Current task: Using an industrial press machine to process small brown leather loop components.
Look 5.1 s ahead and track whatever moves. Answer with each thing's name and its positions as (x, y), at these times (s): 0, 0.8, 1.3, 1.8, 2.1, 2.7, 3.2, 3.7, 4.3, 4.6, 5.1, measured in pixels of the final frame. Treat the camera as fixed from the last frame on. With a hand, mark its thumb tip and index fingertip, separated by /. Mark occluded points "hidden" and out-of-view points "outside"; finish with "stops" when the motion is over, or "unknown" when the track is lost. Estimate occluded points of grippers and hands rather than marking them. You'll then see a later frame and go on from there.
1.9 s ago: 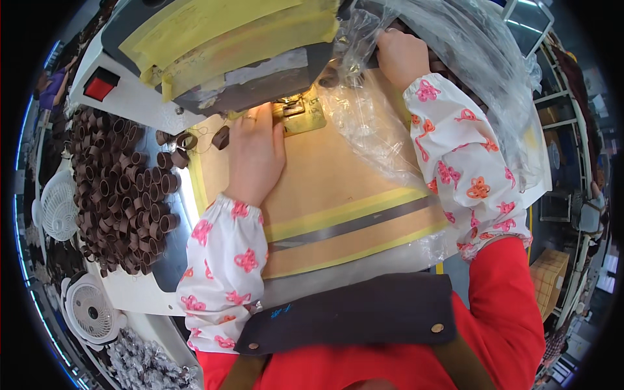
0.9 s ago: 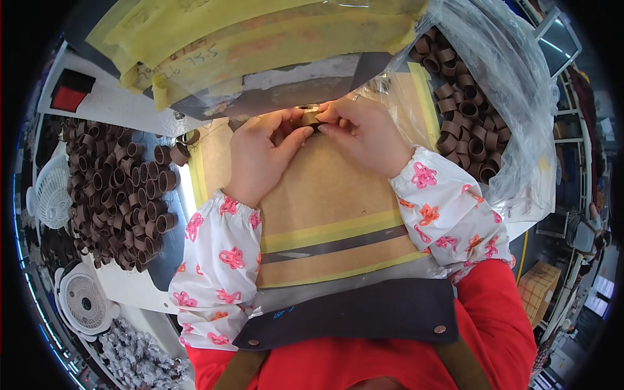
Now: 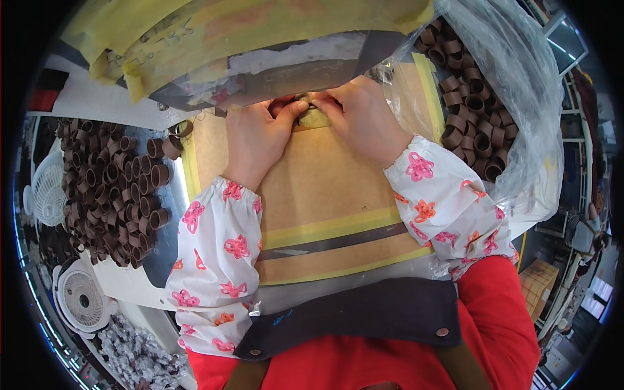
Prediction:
brown leather loop: (303, 101) (303, 100) (310, 97) (322, 122) (318, 117) (307, 107) (306, 104) (305, 101) (307, 102) (306, 99) (222, 116)
left hand: (299, 107)/(287, 101) (295, 104)/(282, 101) (295, 106)/(281, 103) (307, 132)/(297, 133) (307, 132)/(311, 131) (296, 115)/(286, 108) (296, 105)/(271, 127) (298, 104)/(277, 123) (296, 107)/(274, 121) (289, 103)/(272, 111) (219, 131)/(211, 123)
right hand: (321, 102)/(328, 101) (318, 96)/(324, 91) (318, 99)/(327, 94) (313, 123)/(309, 112) (309, 186)/(291, 184) (324, 112)/(329, 108) (322, 103)/(327, 101) (326, 101)/(334, 102) (320, 100)/(324, 95) (312, 107)/(319, 101) (446, 42)/(449, 38)

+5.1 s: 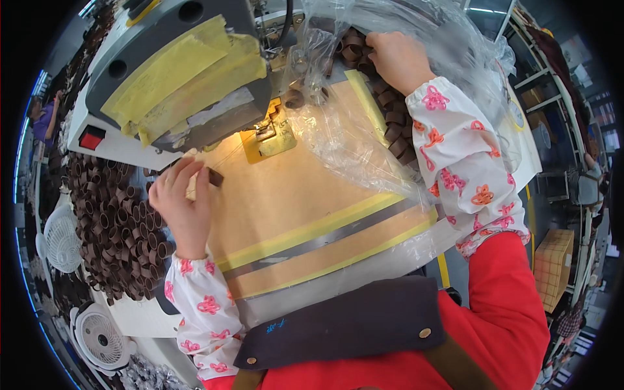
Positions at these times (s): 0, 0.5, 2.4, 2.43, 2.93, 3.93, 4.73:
left hand: (203, 170)/(197, 165) (256, 142)/(252, 136) (267, 141)/(257, 140) (267, 141)/(257, 139) (266, 141)/(255, 142) (266, 139)/(253, 140) (275, 154)/(270, 158)
right hand: (372, 52)/(375, 47) (376, 55)/(378, 51) (279, 136)/(285, 133) (279, 136)/(285, 133) (279, 134)/(287, 130) (275, 134)/(281, 127) (287, 193)/(280, 190)

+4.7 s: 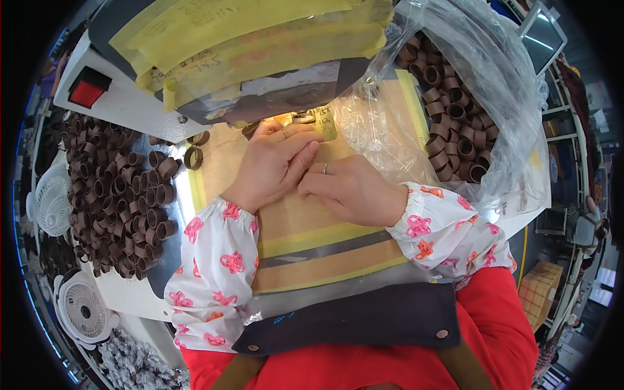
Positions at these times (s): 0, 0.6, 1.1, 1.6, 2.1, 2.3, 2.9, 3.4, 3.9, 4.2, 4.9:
brown leather loop: (194, 157) (194, 157) (194, 157) (194, 157) (194, 157) (194, 157) (204, 154) (192, 181) stops
brown leather loop: (303, 119) (304, 125) (303, 122) (303, 119) (297, 119) (304, 118) (229, 145) stops
left hand: (310, 142)/(303, 145) (298, 132)/(283, 131) (292, 125)/(274, 132) (294, 124)/(276, 124) (292, 123)/(278, 121) (297, 123)/(282, 120) (221, 166)/(216, 172) (287, 133)/(283, 114) (309, 143)/(299, 127) (300, 134)/(290, 123) (301, 124)/(286, 119)
right hand: (316, 188)/(309, 183) (320, 129)/(322, 125) (318, 119)/(322, 117) (319, 119)/(322, 115) (316, 118)/(321, 117) (315, 118)/(320, 116) (378, 93)/(388, 90) (418, 69)/(424, 62) (312, 138)/(313, 125) (320, 132)/(318, 125) (315, 122)/(319, 118)

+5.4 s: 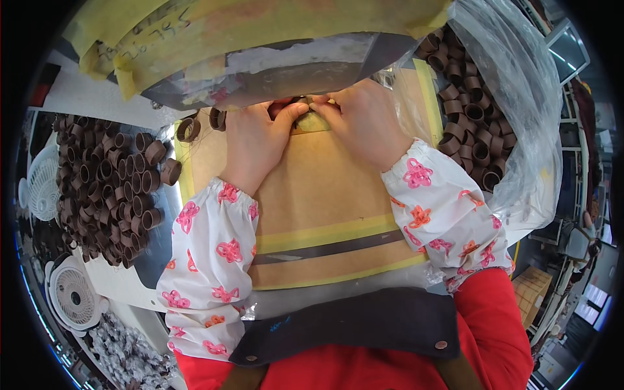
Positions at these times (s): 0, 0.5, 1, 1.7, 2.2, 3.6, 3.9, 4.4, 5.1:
brown leather loop: (305, 101) (301, 103) (306, 137) (304, 120) (303, 108) (301, 104) (307, 104) (191, 159) (191, 159)
left hand: (297, 108)/(283, 102) (295, 108)/(280, 104) (302, 139)/(285, 129) (299, 126)/(293, 127) (294, 116)/(282, 107) (289, 109)/(278, 106) (292, 108)/(280, 106) (198, 151)/(192, 161) (294, 120)/(288, 102)
right hand: (319, 105)/(329, 105) (314, 107)/(320, 104) (317, 134)/(326, 125) (310, 167)/(302, 158) (323, 113)/(326, 111) (318, 107)/(322, 105) (315, 104)/(321, 100) (398, 47)/(403, 43) (341, 123)/(332, 116)

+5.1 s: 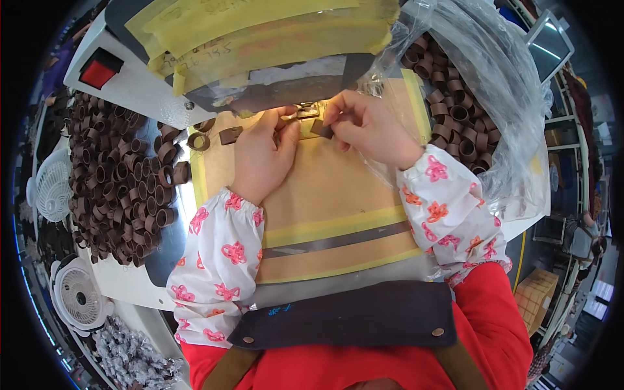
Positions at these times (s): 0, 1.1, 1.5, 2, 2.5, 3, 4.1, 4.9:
brown leather loop: (322, 129) (305, 114) (307, 114) (305, 112) (305, 112) (311, 147) (307, 120) (303, 116)
left hand: (296, 129)/(291, 113) (301, 122)/(282, 120) (301, 120)/(284, 116) (301, 119)/(285, 118) (299, 118)/(285, 117) (307, 157)/(290, 151) (298, 131)/(290, 124) (298, 117)/(273, 136)
right hand: (337, 130)/(329, 123) (319, 118)/(322, 115) (321, 116)/(324, 113) (319, 115)/(322, 113) (318, 114)/(320, 114) (320, 153)/(322, 146) (322, 127)/(325, 124) (318, 116)/(323, 114)

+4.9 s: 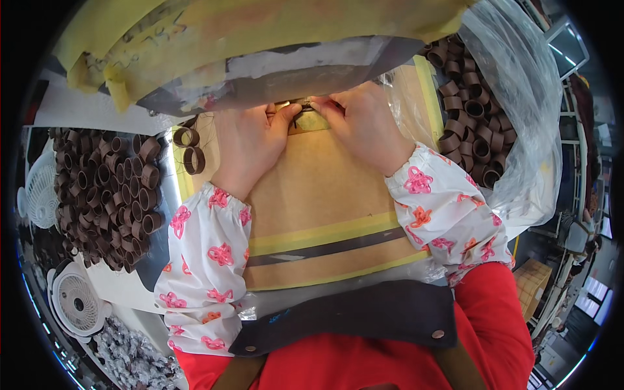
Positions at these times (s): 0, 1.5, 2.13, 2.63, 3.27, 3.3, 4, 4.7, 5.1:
brown leather loop: (194, 160) (181, 155) (170, 159) stops
brown leather loop: (304, 105) (217, 130) stops
brown leather loop: hidden hidden (342, 106) (312, 111) (306, 104) (307, 104) (306, 99) (301, 97) (317, 124)
left hand: (297, 105)/(269, 126) (206, 156)/(200, 168) (288, 108)/(278, 96) (306, 125)/(295, 110) (298, 110)/(283, 103) (297, 110)/(283, 103) (297, 106)/(284, 101) (301, 106)/(291, 106) (313, 138)/(298, 132)
right hand: (321, 104)/(327, 102) (385, 95)/(385, 88) (363, 101)/(349, 88) (323, 116)/(326, 104) (322, 107)/(327, 102) (321, 106)/(326, 101) (319, 100)/(328, 98) (321, 102)/(328, 98) (330, 125)/(336, 116)

